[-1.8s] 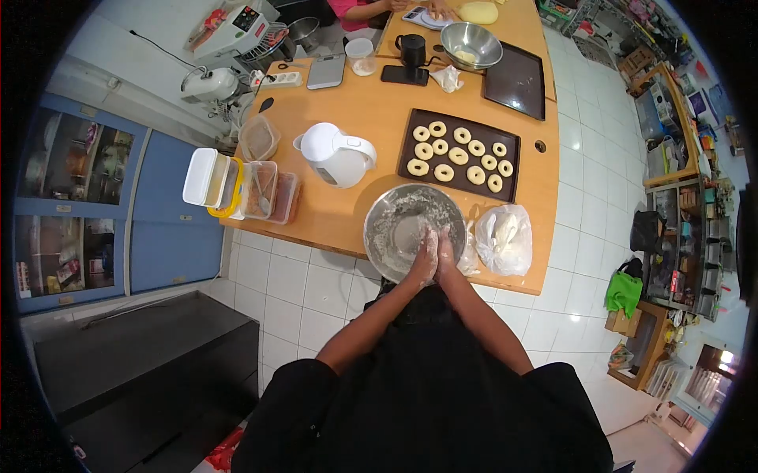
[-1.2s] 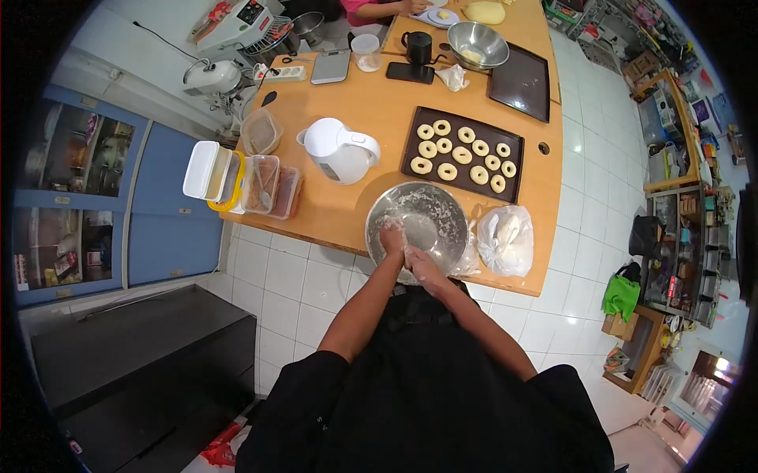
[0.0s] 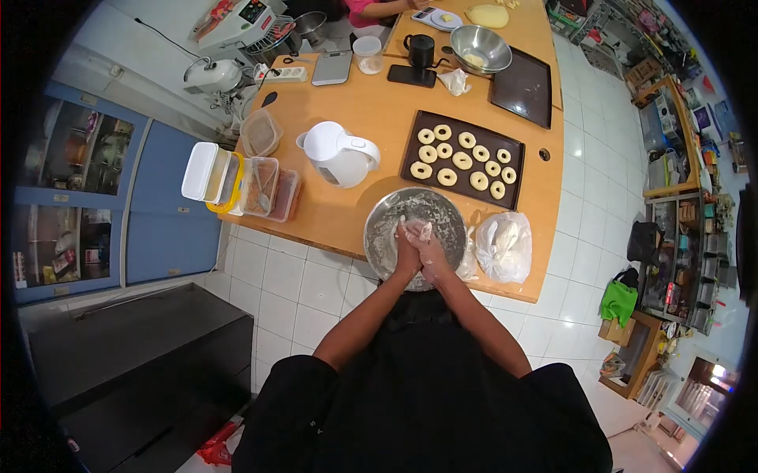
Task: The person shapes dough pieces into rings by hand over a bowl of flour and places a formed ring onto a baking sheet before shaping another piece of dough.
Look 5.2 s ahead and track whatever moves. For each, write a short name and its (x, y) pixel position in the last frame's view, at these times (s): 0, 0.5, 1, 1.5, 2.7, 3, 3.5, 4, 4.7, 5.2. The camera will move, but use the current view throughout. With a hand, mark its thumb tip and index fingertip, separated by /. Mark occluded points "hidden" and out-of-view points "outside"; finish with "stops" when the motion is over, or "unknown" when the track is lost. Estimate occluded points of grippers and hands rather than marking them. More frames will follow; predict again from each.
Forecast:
left hand: (426, 234)/(406, 220) (429, 241)/(423, 230) (416, 223)/(415, 213) (416, 224)/(411, 211) (426, 234)/(417, 218) (428, 226)/(417, 210) (426, 227)/(415, 211) (423, 227)/(418, 208) (431, 226)/(421, 206) (422, 220)/(411, 204)
right hand: (419, 231)/(413, 223) (428, 229)/(412, 228) (417, 238)/(404, 237) (424, 230)/(405, 226) (435, 226)/(416, 223) (435, 223)/(414, 219) (436, 230)/(419, 224) (430, 233)/(412, 229) (441, 222)/(414, 217) (435, 226)/(410, 220)

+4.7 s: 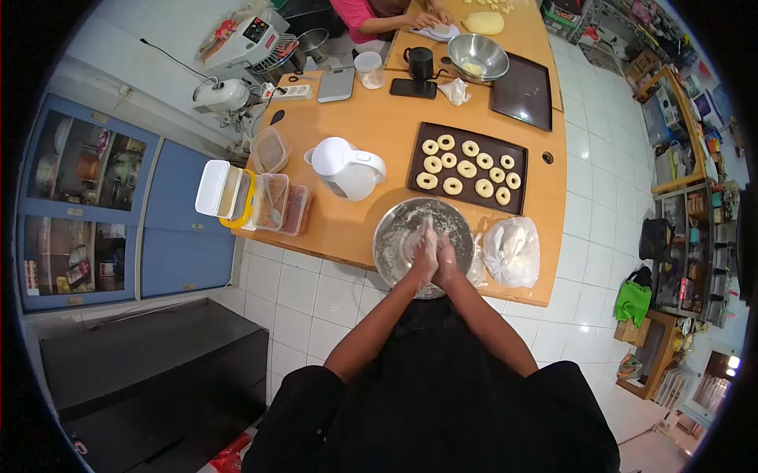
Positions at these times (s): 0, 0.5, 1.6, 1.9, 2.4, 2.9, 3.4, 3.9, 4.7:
small piece of pale dough: hidden hidden (438, 264) (434, 268) (420, 258) stops
left hand: (437, 234)/(426, 215) (428, 229)/(417, 214) (440, 268)/(445, 254) (435, 270)/(439, 256) (419, 257)/(421, 253) stops
right hand: (446, 230)/(420, 226) (441, 233)/(416, 230) (464, 235)/(428, 236) (459, 237)/(425, 242) (435, 248)/(435, 254) (437, 250)/(431, 257) (436, 253)/(435, 257) (431, 256)/(430, 255) (433, 255)/(428, 257)

